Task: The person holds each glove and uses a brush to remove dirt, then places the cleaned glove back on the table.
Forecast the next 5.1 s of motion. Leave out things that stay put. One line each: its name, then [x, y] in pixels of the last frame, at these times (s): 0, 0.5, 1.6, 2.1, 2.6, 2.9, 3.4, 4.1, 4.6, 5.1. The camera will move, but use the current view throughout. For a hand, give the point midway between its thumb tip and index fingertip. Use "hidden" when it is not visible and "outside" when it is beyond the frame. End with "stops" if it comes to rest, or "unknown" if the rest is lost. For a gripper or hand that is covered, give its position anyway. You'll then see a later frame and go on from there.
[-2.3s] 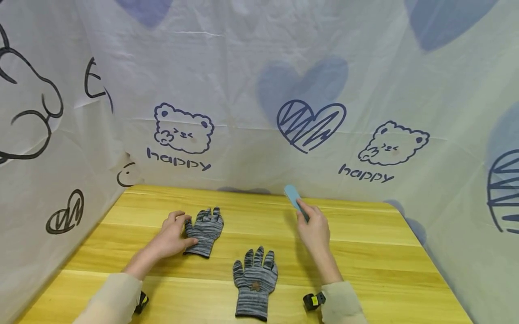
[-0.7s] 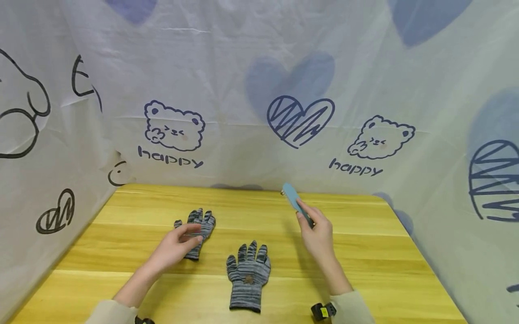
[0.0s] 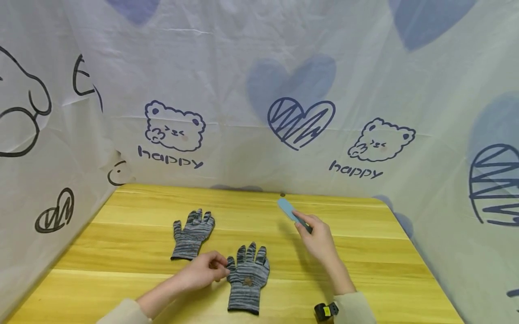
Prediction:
light blue cleaning brush: [294, 215] [294, 215] [292, 217] [292, 218] [290, 218] [290, 218] [290, 218] [283, 216] [277, 217] [272, 219]
grey striped knit glove: [247, 279] [249, 280] [247, 272] [240, 263] [241, 258] [243, 255] [239, 241] [245, 224] [256, 220] [256, 220]
left hand: [228, 262] [235, 274] [230, 261] [227, 256] [227, 251] [228, 248] [226, 233] [232, 220] [244, 220] [248, 213]
right hand: [291, 214] [290, 214] [288, 216] [287, 216] [287, 217] [287, 217] [287, 216] [280, 214] [275, 216] [271, 218]

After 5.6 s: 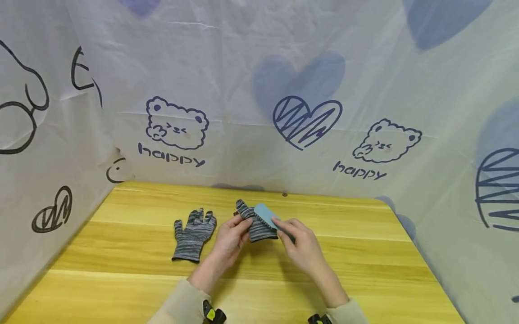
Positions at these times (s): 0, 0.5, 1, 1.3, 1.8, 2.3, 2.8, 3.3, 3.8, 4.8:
light blue cleaning brush: [273, 222] [281, 218] [276, 219] [279, 219] [284, 216] [279, 220] [288, 217] [281, 220] [289, 219] [276, 221]
right hand: [272, 221] [279, 216] [276, 218] [278, 217] [281, 215] [277, 218] [285, 215] [279, 218] [286, 217] [274, 219]

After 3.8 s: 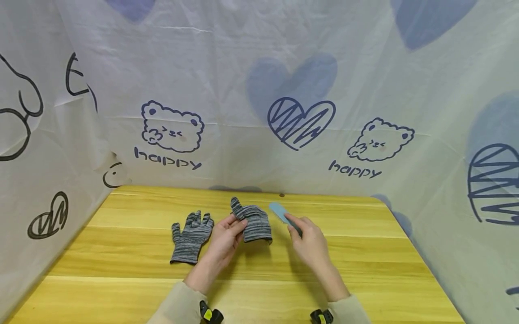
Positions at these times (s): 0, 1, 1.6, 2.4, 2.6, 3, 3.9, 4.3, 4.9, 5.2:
light blue cleaning brush: [286, 219] [272, 221] [285, 215] [263, 227] [265, 225] [274, 222] [267, 223] [263, 227] [270, 222] [273, 221]
right hand: [283, 217] [271, 219] [281, 213] [262, 227] [265, 225] [271, 220] [266, 222] [262, 226] [269, 221] [271, 220]

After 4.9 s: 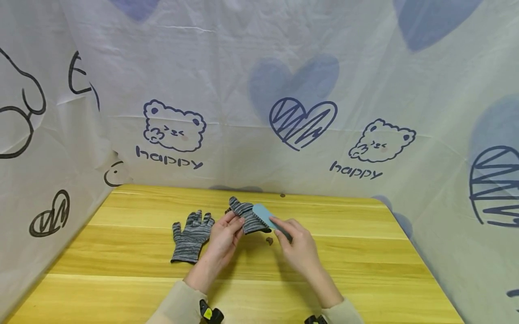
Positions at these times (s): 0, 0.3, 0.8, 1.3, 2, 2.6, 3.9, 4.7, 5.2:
light blue cleaning brush: [271, 222] [273, 221] [284, 217] [282, 214] [269, 222] [269, 222] [285, 214] [277, 219] [277, 219]
grey striped knit glove: [251, 219] [251, 219] [250, 217] [254, 220] [258, 224] [256, 221] [269, 210] [262, 213] [261, 212]
left hand: [240, 211] [240, 211] [238, 211] [241, 213] [249, 217] [253, 217] [265, 226] [255, 218] [250, 218]
right hand: [270, 221] [272, 220] [281, 217] [272, 217] [258, 232] [264, 230] [285, 215] [275, 222] [275, 220]

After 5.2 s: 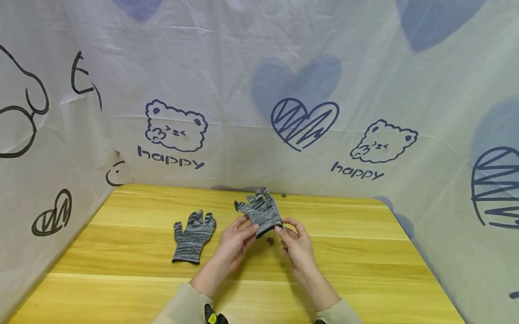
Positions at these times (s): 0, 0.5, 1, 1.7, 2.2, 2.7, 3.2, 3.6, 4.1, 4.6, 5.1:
light blue cleaning brush: [278, 220] [283, 215] [266, 223] [271, 223] [288, 214] [275, 220] [271, 223] [276, 221] [284, 216] [270, 223] [272, 222]
right hand: [276, 220] [280, 212] [265, 223] [269, 221] [284, 213] [273, 218] [269, 221] [273, 219] [280, 215] [268, 221] [270, 220]

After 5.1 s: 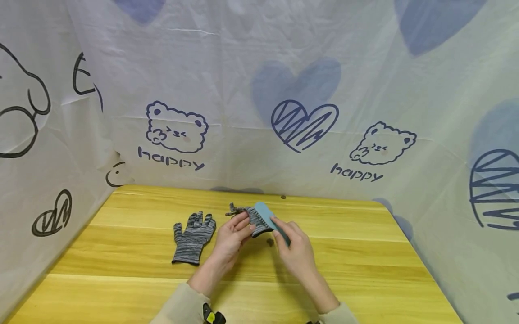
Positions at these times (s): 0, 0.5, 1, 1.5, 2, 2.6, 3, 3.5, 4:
light blue cleaning brush: [272, 223] [275, 221] [279, 221] [282, 221] [302, 218] [323, 237] [323, 241] [321, 244] [322, 247]
grey striped knit glove: [256, 220] [257, 219] [259, 220] [260, 220] [259, 218] [247, 231] [239, 240] [232, 245] [232, 245]
left hand: [250, 216] [250, 216] [250, 217] [251, 216] [249, 214] [239, 223] [229, 234] [222, 245] [222, 240]
right hand: [270, 221] [273, 220] [276, 219] [280, 218] [299, 216] [317, 231] [318, 235] [315, 239] [314, 239]

